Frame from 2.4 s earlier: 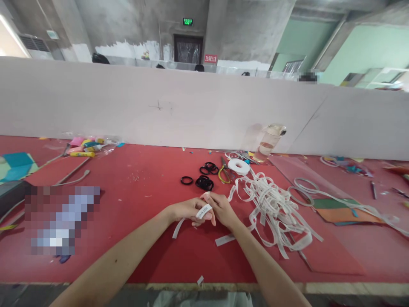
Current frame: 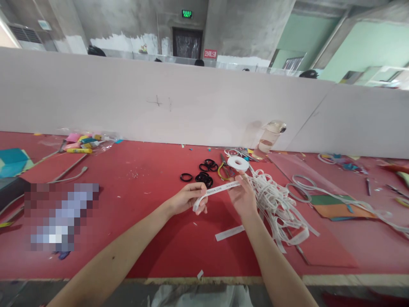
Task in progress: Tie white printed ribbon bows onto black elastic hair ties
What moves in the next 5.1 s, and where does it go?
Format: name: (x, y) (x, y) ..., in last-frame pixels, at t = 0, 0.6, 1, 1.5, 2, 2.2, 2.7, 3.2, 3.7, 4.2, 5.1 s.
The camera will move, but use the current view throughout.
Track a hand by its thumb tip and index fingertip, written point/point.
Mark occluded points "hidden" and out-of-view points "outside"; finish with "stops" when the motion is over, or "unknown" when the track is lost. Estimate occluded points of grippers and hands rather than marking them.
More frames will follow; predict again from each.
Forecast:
white printed ribbon strip: (211, 192) (203, 207) (210, 208) (207, 208) (208, 209) (208, 210) (208, 217) (204, 211) (206, 214) (208, 208) (204, 217)
left hand: (206, 192)/(202, 196) (215, 198)/(209, 202) (214, 220)/(217, 222) (215, 217)/(219, 222) (215, 223)/(222, 224) (216, 228)/(224, 227) (216, 229)/(228, 235) (215, 208)/(224, 232) (218, 232)/(226, 230) (219, 204)/(231, 246) (224, 222)/(227, 242)
right hand: (237, 177)/(239, 175) (210, 188)/(208, 186) (226, 178)/(223, 177) (209, 193)/(206, 193) (215, 182)/(213, 179) (215, 181)/(213, 179) (213, 187)/(203, 186) (211, 200)/(214, 206) (210, 189)/(214, 197) (215, 185)/(217, 190) (205, 197)/(202, 205)

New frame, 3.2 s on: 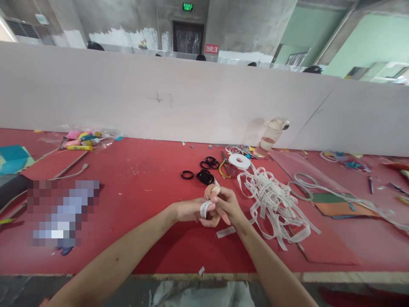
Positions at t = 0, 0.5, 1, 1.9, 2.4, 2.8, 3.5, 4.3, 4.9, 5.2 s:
white printed ribbon strip: (205, 209) (207, 211) (210, 205) (205, 215) (193, 194) (188, 187) (191, 188) (191, 187) (189, 185) (192, 183)
left hand: (216, 205)/(226, 229) (219, 230)/(228, 227) (221, 202)/(232, 244) (226, 220)/(229, 239) (197, 173)/(221, 196) (194, 171)/(206, 183) (202, 177)/(207, 185) (199, 174)/(208, 186) (197, 172)/(206, 183) (190, 167)/(200, 178)
right hand: (212, 197)/(215, 203) (211, 187)/(216, 195) (216, 182)/(219, 187) (206, 195)/(203, 203) (207, 190)/(205, 196) (205, 198)/(199, 192) (204, 202)/(201, 196) (201, 206)/(202, 198) (200, 212)/(200, 202) (199, 211)/(203, 204)

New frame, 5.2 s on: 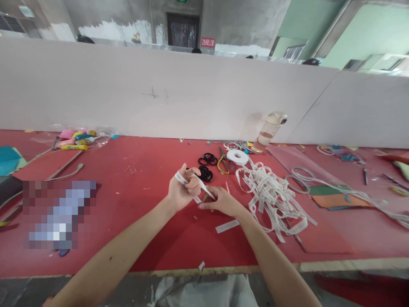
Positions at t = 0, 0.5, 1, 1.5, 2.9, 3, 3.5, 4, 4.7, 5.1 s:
white printed ribbon strip: (190, 180) (191, 180) (190, 181) (183, 182) (173, 171) (173, 172) (173, 173) (175, 173) (177, 176) (177, 177)
yellow-handled scissors: (223, 163) (223, 163) (223, 163) (223, 164) (206, 227) (206, 225) (206, 224) (208, 223) stops
left hand: (188, 164)/(198, 175) (186, 163)/(197, 174) (185, 163)/(196, 174) (185, 164)/(197, 175) (169, 157)/(179, 170) (170, 157)/(180, 171) (170, 158)/(181, 174) (174, 160)/(184, 174) (180, 161)/(190, 179) (182, 163)/(191, 180)
right hand: (199, 208)/(202, 200) (199, 205)/(195, 197) (199, 199)/(196, 199) (228, 168)/(227, 164) (209, 218)/(188, 225) (208, 217)/(187, 226) (209, 216)/(188, 221) (209, 216)/(194, 218) (208, 214)/(198, 226) (209, 214)/(197, 226)

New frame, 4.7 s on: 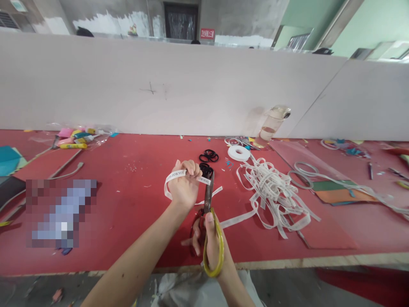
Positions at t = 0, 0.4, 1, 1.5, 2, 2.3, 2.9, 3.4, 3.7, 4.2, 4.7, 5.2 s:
white printed ribbon strip: (177, 174) (177, 175) (178, 177) (178, 175) (187, 179) (200, 198) (203, 226) (205, 202) (213, 194) (192, 180) (192, 175) (191, 172)
yellow-handled scissors: (209, 218) (208, 219) (207, 218) (225, 209) (235, 183) stops
left hand: (180, 159)/(190, 177) (181, 160)/(191, 177) (181, 160)/(191, 179) (181, 159)/(192, 178) (203, 164)/(205, 184) (228, 196)/(223, 216) (244, 233)/(239, 257) (231, 192)/(235, 219) (229, 200)/(226, 212) (196, 167)/(213, 167) (190, 161)/(211, 165) (195, 162)/(202, 166)
right hand: (209, 212)/(199, 223) (210, 212)/(198, 223) (208, 211)/(197, 228) (220, 200)/(216, 212) (237, 186)/(238, 180) (210, 196)/(200, 192) (198, 210)/(190, 212) unknown

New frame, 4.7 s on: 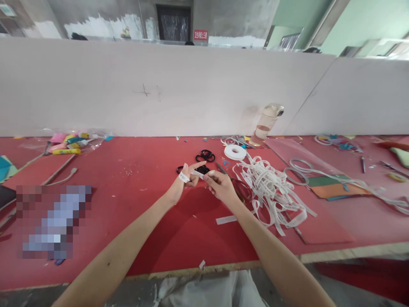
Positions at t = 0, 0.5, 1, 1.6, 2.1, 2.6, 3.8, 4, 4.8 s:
white printed ribbon strip: (189, 177) (188, 174) (191, 178) (192, 182) (193, 182) (191, 184) (195, 183) (196, 183) (193, 179)
left hand: (187, 162)/(208, 166) (191, 163)/(199, 167) (202, 173)/(207, 170) (196, 167)/(208, 171) (197, 170)/(208, 174) (193, 165)/(208, 178) (201, 172)/(209, 180) (202, 174)/(210, 181) (203, 173)/(205, 169)
right hand: (205, 175)/(205, 181) (197, 184)/(199, 189) (197, 184)/(195, 182) (194, 188)/(194, 187) (193, 190)/(195, 188) (196, 194)/(196, 193) (195, 193)/(196, 194) (196, 193)/(195, 193) (196, 187)/(195, 179)

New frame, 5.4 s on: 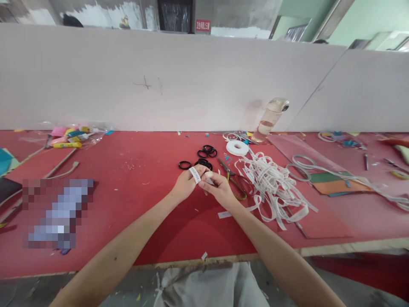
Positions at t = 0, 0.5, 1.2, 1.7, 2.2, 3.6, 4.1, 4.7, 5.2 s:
white printed ribbon strip: (196, 175) (192, 171) (198, 177) (205, 188) (197, 184) (187, 181) (187, 194) (199, 218) (198, 220)
left hand: (204, 167)/(210, 172) (190, 152)/(207, 163) (205, 174)/(205, 160) (217, 204)/(210, 194) (207, 179)/(211, 200) (194, 165)/(198, 198) (195, 172)/(198, 211) (217, 209)/(207, 243) (218, 210)/(208, 245)
right hand: (200, 182)/(202, 184) (202, 176)/(200, 174) (204, 183)/(205, 190) (212, 174)/(205, 173) (205, 180)/(202, 177) unknown

